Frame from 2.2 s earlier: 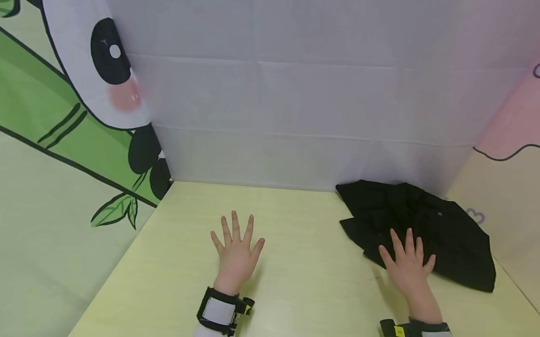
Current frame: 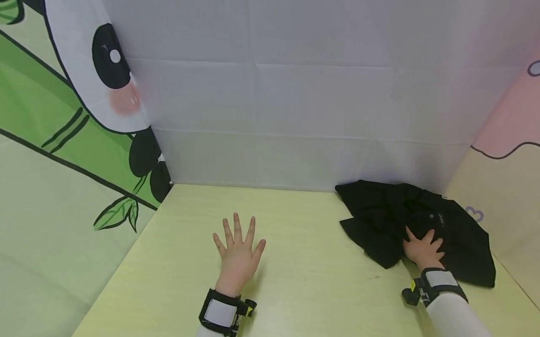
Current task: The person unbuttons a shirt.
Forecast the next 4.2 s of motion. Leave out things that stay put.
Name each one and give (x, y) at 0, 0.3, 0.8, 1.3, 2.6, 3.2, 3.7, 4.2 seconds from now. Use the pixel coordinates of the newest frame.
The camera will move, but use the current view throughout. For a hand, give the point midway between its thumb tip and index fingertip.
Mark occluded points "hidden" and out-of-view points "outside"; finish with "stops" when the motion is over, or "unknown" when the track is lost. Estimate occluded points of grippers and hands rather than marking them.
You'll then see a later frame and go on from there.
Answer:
black button-up shirt: (419, 227) (417, 228) (399, 226) (362, 228) (303, 247) (299, 251) stops
right hand: (397, 231) (395, 232) (385, 236) (355, 239) (315, 255) (310, 260) (316, 236) (337, 220)

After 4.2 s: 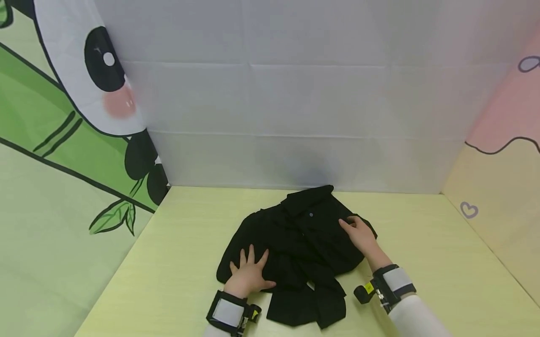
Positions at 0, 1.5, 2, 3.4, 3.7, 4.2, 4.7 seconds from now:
left hand: (264, 266) (264, 266) (264, 263) (251, 233) (252, 231) (251, 235) (251, 240)
right hand: (336, 219) (306, 223) (301, 242) (306, 246) (310, 242) (320, 235) (330, 229)

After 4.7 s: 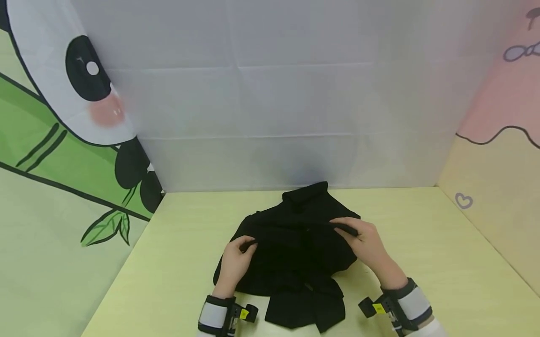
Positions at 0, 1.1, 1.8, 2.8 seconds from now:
black button-up shirt: (293, 255) (295, 253) (299, 250) (299, 234)
left hand: (247, 242) (247, 236) (243, 219) (221, 187)
right hand: (325, 227) (344, 222) (351, 209) (387, 190)

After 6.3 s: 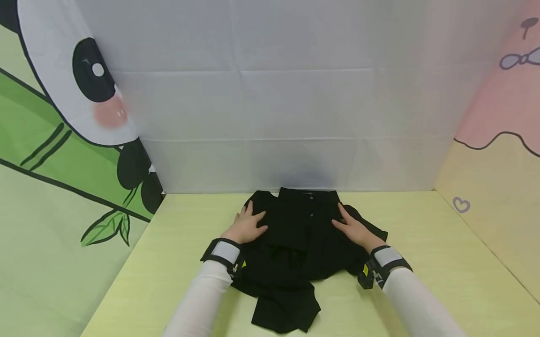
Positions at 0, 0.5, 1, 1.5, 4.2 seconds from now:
left hand: (258, 219) (274, 235) (267, 277) (253, 279) (238, 252)
right hand: (327, 210) (332, 213) (354, 260) (350, 265) (368, 227)

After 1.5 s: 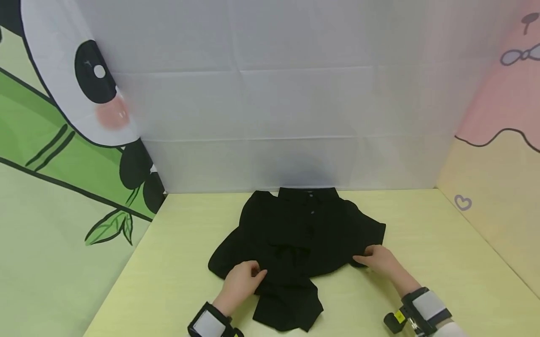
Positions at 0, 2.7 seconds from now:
left hand: (255, 275) (240, 249)
right hand: (351, 260) (367, 222)

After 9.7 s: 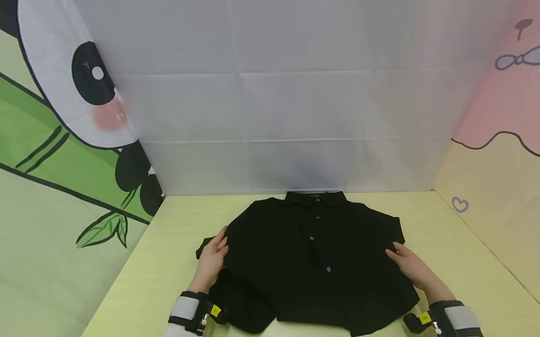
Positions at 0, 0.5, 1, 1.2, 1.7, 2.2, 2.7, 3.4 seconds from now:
left hand: (219, 234) (220, 241) (233, 261) (228, 258) (224, 255) (244, 216) (258, 216) (261, 229)
right hand: (381, 245) (378, 249) (377, 249) (377, 251) (380, 257) (379, 237) (366, 241) (363, 246)

